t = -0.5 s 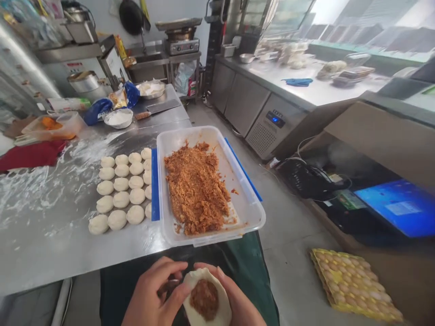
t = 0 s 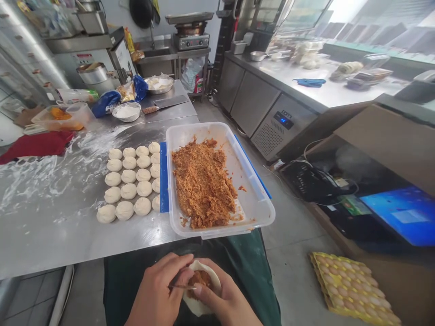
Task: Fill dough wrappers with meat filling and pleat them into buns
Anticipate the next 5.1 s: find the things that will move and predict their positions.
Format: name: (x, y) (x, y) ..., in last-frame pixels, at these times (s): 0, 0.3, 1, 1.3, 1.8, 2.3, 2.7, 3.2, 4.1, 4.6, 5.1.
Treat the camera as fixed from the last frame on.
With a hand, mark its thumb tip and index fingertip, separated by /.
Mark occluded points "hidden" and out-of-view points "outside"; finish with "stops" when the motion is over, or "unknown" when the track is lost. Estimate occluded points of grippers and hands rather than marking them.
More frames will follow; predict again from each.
dough wrapper pleated into a bun: (201, 287) (202, 290) (200, 292) (197, 293) (199, 283) (198, 290) (197, 285) (200, 275) stops
small metal filling spatula: (181, 287) (184, 300) (207, 308) (207, 312) (195, 299) (203, 303) (206, 311) (194, 292) (201, 298) stops
left hand: (188, 269)/(198, 266) (185, 273)/(196, 275) (182, 283)/(199, 273) (184, 282)/(199, 270) (182, 272)/(194, 266) (181, 280)/(197, 271) (183, 282)/(196, 279) (182, 271)/(195, 256) (179, 279)/(197, 265) (181, 275)/(195, 260) (183, 275)/(194, 268)
right hand: (196, 280)/(189, 271) (196, 277)/(190, 273) (191, 285)/(190, 284) (192, 291)/(190, 287) (193, 270)/(186, 264) (190, 278)/(187, 281) (191, 281)/(189, 282) (196, 271)/(186, 261) (190, 278)/(186, 275) (192, 264)/(187, 270) (191, 266)/(186, 272)

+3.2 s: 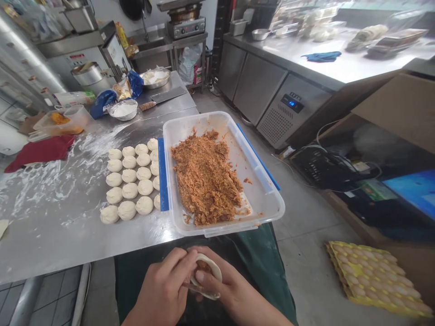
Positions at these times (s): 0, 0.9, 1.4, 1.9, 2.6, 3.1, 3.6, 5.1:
small metal filling spatula: (201, 291) (208, 296) (210, 300) (210, 298) (212, 302) (211, 307) (212, 296) (203, 309)
left hand: (188, 269)/(200, 254) (186, 277)/(203, 262) (187, 273)/(201, 258) (190, 273)/(201, 265) (189, 274)/(204, 260) (187, 274)/(203, 259) (187, 272)/(203, 255) (183, 275)/(199, 258)
right hand: (201, 271)/(191, 259) (196, 277)/(192, 273) (197, 263)/(193, 268) (197, 264)/(192, 271) (202, 240)/(193, 266) (203, 239)/(190, 264) (202, 239)/(192, 265) (199, 234)/(189, 261)

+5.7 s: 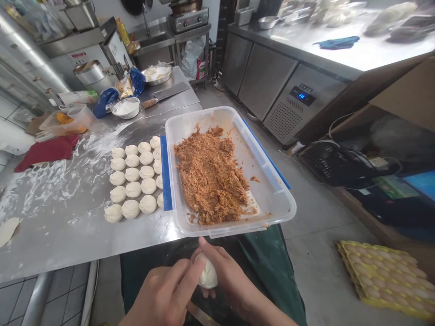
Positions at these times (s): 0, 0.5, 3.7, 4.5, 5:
dough wrapper pleated into a bun: (207, 273) (209, 277) (157, 224) stops
small metal filling spatula: (202, 316) (192, 321) hidden hidden (204, 154)

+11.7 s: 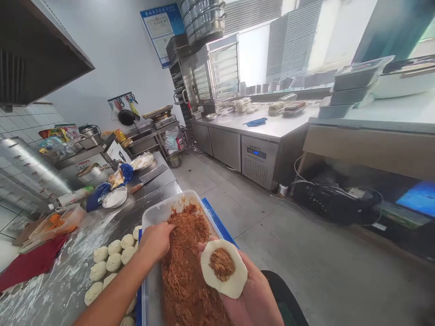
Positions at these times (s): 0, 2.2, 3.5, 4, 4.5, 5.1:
round dough wrapper: (224, 268) (230, 291) (217, 297) outside outside outside
small metal filling spatula: hidden (170, 267) hidden hidden outside outside
left hand: (166, 233)/(172, 233) (151, 295)/(164, 272) unknown
right hand: (226, 247)/(218, 238) (232, 268)/(219, 257) (227, 263)/(211, 258) (220, 293)/(199, 284) unknown

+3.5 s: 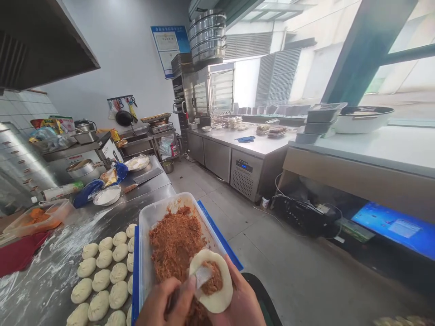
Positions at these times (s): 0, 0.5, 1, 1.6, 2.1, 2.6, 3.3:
round dough wrapper: (211, 281) (204, 314) outside outside outside outside outside
right hand: (222, 251)/(207, 249) (214, 276)/(195, 272) unknown

